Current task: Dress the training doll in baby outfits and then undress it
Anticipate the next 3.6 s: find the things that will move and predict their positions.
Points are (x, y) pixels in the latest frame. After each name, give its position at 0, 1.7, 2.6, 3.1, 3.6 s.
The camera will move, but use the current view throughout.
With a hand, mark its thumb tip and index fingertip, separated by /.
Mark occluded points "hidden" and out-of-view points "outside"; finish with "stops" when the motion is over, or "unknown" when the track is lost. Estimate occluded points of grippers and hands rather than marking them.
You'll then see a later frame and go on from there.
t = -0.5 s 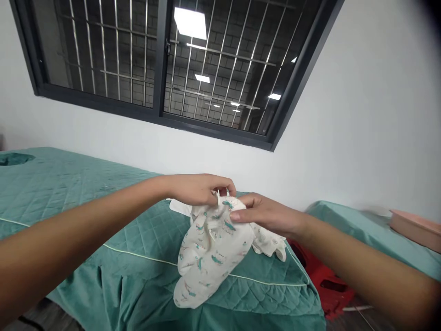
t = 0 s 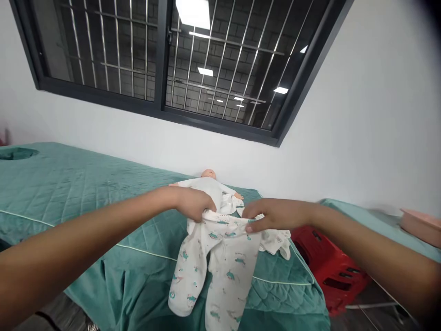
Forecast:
teal-print baby pants: (219, 253) (176, 217) (176, 217) (188, 233) (219, 213)
baby training doll: (209, 188) (206, 183) (154, 171) (154, 176) (154, 176)
white teal-print baby top: (233, 203) (233, 203) (233, 203) (207, 203) (231, 220)
right hand: (247, 228)/(259, 231) (203, 166)/(204, 170) (175, 165)/(178, 167) (208, 185)/(211, 188) (226, 202)/(220, 198)

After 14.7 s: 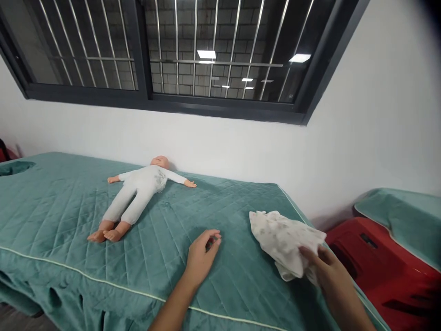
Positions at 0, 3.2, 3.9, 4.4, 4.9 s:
cream floral baby top: (284, 240) hidden hidden (177, 249) (174, 226)
cream floral baby pants: (295, 260) (292, 274) (310, 258) (331, 277) (331, 277)
right hand: (301, 244)/(302, 245) (303, 303)/(292, 269) (317, 280)/(315, 256) (218, 283)/(212, 254) (174, 271)/(157, 261)

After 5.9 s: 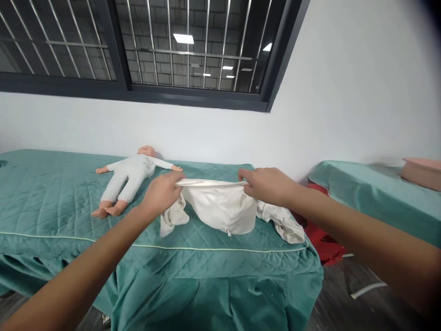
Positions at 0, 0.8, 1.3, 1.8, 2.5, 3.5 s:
cream floral baby top: (217, 205) (210, 194) (208, 215) (206, 212) (209, 195) (209, 192)
left hand: (180, 184)/(188, 181) (162, 172)/(167, 168) (179, 192)/(182, 191) (188, 190)/(190, 181) (194, 178)/(193, 172) (198, 174)/(195, 172)
right hand: (247, 184)/(242, 181) (257, 175)/(247, 172) (225, 188)/(220, 183) (213, 192)/(219, 186) (217, 179)/(220, 174) (215, 176)/(219, 172)

